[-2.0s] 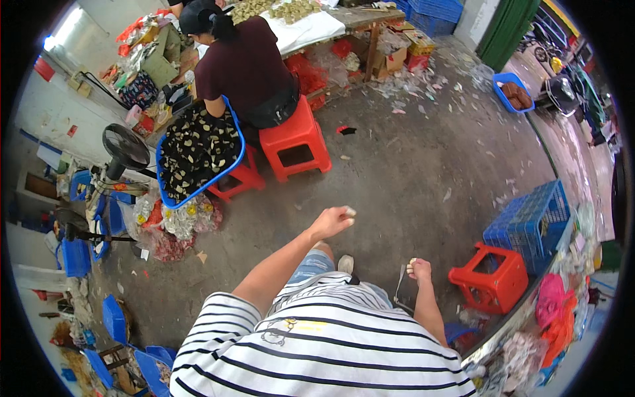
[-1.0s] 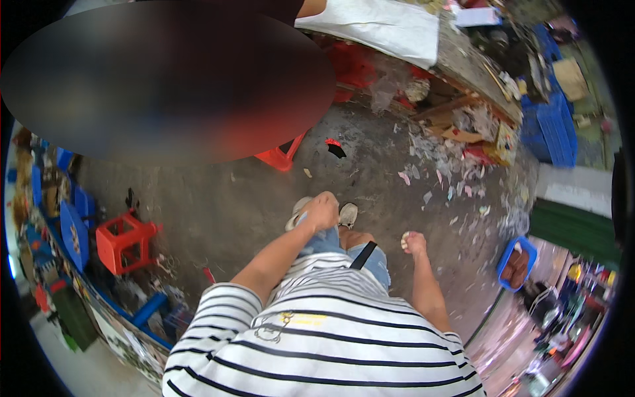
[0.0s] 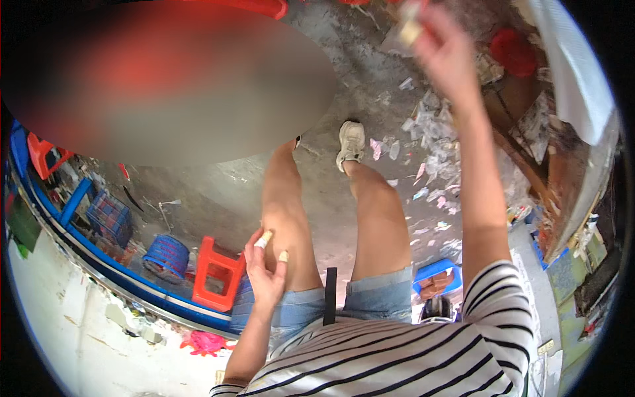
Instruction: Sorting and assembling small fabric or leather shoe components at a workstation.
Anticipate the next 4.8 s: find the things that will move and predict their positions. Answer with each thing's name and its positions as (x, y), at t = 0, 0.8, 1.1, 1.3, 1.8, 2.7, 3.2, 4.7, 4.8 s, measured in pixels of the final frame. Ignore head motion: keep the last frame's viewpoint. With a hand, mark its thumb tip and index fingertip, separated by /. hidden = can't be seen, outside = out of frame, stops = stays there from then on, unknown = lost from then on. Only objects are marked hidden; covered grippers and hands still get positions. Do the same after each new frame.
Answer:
red plastic bag: (362, 45) (296, 209) (216, 252) (181, 279) (92, 298) hidden hidden hidden hidden
left hand: (283, 257)/(265, 233) (195, 330)/(196, 315) (148, 338)/(142, 327) (119, 359)/(114, 352) unknown
right hand: (406, 34)/(410, 17) (328, 201)/(342, 178) (222, 275)/(234, 270) (245, 307)/(246, 304) (98, 291)/(96, 277) unknown

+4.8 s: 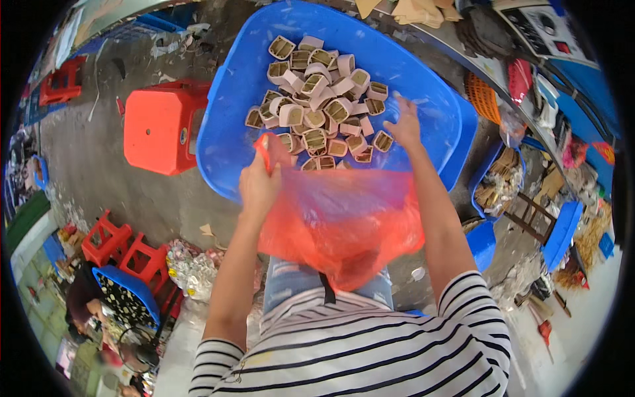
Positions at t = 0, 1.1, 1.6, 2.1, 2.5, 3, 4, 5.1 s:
red plastic bag: (340, 222) (356, 209) (350, 221) (346, 227) (344, 224) (332, 236) (326, 224) (337, 218)
handful of pink shoe heels: hidden hidden (363, 92) (402, 133) hidden hidden hidden hidden
handful of pink shoe heels: hidden hidden hidden (344, 113) (348, 111) (367, 174) hidden hidden
left hand: (272, 168)/(258, 140) (285, 182)/(272, 167) (234, 242)/(236, 225) (254, 243)/(233, 208) (262, 244)/(231, 204) (258, 249)/(230, 205) (251, 234)/(224, 190) (258, 252)/(220, 201)
right hand: (385, 127)/(393, 105) (362, 166)/(359, 160) (364, 103)/(361, 80) (400, 147)/(397, 123) (344, 119)/(357, 100) (380, 181)/(362, 164) (350, 197)/(338, 177) (352, 156)/(350, 136)

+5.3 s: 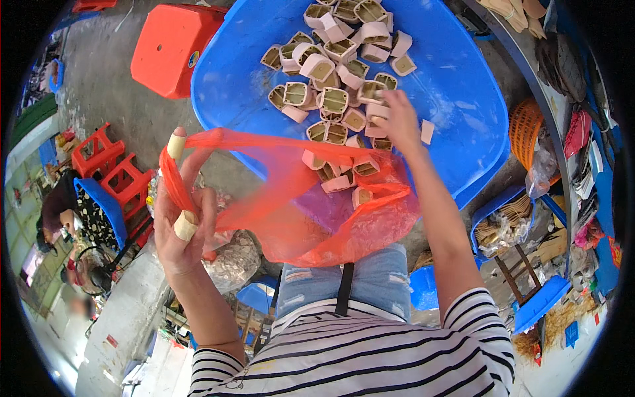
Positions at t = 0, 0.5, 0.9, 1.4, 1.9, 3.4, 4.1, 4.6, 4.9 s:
red plastic bag: (317, 203) (319, 200) (310, 193) (317, 188) (319, 192) (314, 238) (291, 226) (275, 225) (278, 225)
handful of pink shoe heels: (377, 91) (380, 95) (392, 100) (387, 106) (393, 121) hidden hidden hidden hidden
handful of pink shoe heels: hidden hidden hidden hidden hidden hidden (360, 7) (321, 196) hidden
left hand: (185, 216)/(175, 135) (181, 213)/(172, 137) (177, 211)/(170, 142) (182, 199)/(179, 124) (184, 190)/(183, 115) (220, 253)/(194, 167) (228, 246)/(211, 151) (197, 197)/(192, 124) (200, 225)/(194, 147)
right hand: (378, 123)/(381, 98) (377, 111)/(395, 86) (383, 109)/(400, 81) (383, 122)/(382, 96) (385, 140)/(394, 122) (382, 133)/(388, 113) (369, 40)/(363, 6) (333, 204)/(317, 158) (312, 74)/(296, 46)

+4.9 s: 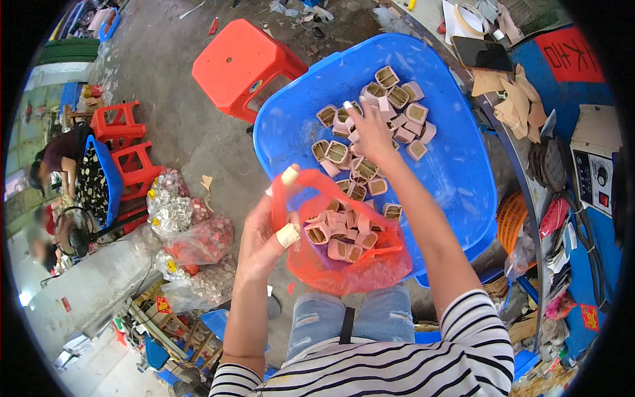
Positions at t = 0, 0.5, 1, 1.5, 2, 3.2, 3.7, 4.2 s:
red plastic bag: (342, 243) (340, 246) (337, 246) (352, 240) (360, 241) (365, 232) (371, 216) (365, 218)
handful of pink shoe heels: (359, 117) (381, 204) (340, 233) hidden hidden hidden hidden hidden
handful of pink shoe heels: hidden hidden hidden hidden hidden hidden (409, 130) (350, 233)
left hand: (293, 226)/(284, 169) (284, 208)/(273, 158) (284, 202)/(274, 156) (284, 215)/(276, 161) (286, 211)/(277, 156) (297, 216)/(282, 157) (302, 211)/(287, 154) (304, 190)/(289, 144)
right hand: (359, 141)/(355, 115) (383, 208)/(390, 174) (352, 234)/(358, 202) (385, 173)/(400, 154) (386, 185)/(398, 170) (401, 176)/(409, 163) (408, 139)/(420, 124) (385, 210)/(383, 191)

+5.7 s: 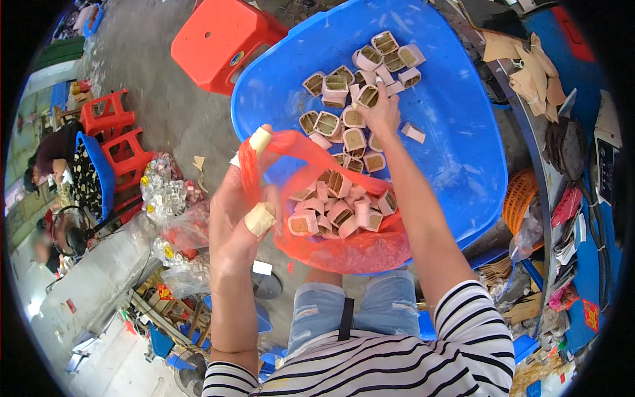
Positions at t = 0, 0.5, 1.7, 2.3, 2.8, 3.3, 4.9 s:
red plastic bag: (339, 213) (344, 216) (338, 225) (331, 270) (342, 242) (354, 255) (320, 180)
handful of pink shoe heels: (368, 96) (402, 166) hidden hidden hidden hidden hidden
left hand: (268, 207)/(259, 131) (289, 171)/(277, 109) (215, 231)/(240, 161) (201, 261)/(230, 186) (169, 298)/(195, 241) (229, 347)/(230, 297) (231, 160)/(258, 113)
right hand: (361, 109)/(384, 87) (402, 184)/(399, 148) (390, 201)/(394, 186) (344, 237)/(350, 222) (445, 247)/(458, 238) (392, 226)/(400, 221) (371, 162)/(367, 135)

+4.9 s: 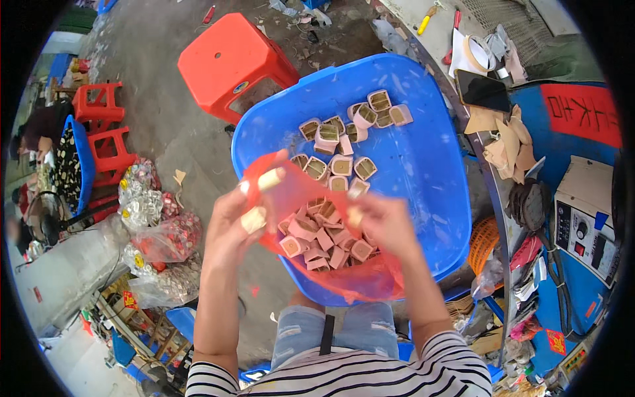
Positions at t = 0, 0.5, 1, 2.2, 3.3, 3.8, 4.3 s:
red plastic bag: (327, 236) (342, 215) (338, 231) (320, 246) (328, 242) (341, 244) (341, 252)
handful of pink shoe heels: (389, 109) (369, 119) (363, 110) hidden hidden hidden hidden
handful of pink shoe heels: hidden hidden hidden hidden (339, 163) (355, 146) (323, 251)
left hand: (260, 213)/(280, 170) (263, 228)/(283, 179) (270, 232)/(288, 181) (233, 244)/(261, 194) (231, 267)/(260, 221) (240, 263)/(266, 213) (236, 256)/(264, 212)
right hand: (355, 214)/(355, 189) (360, 129)/(376, 116) (350, 124)/(361, 103) (337, 222)/(334, 190) (349, 168)/(334, 161) (354, 153)/(357, 132) (337, 243)/(340, 199)

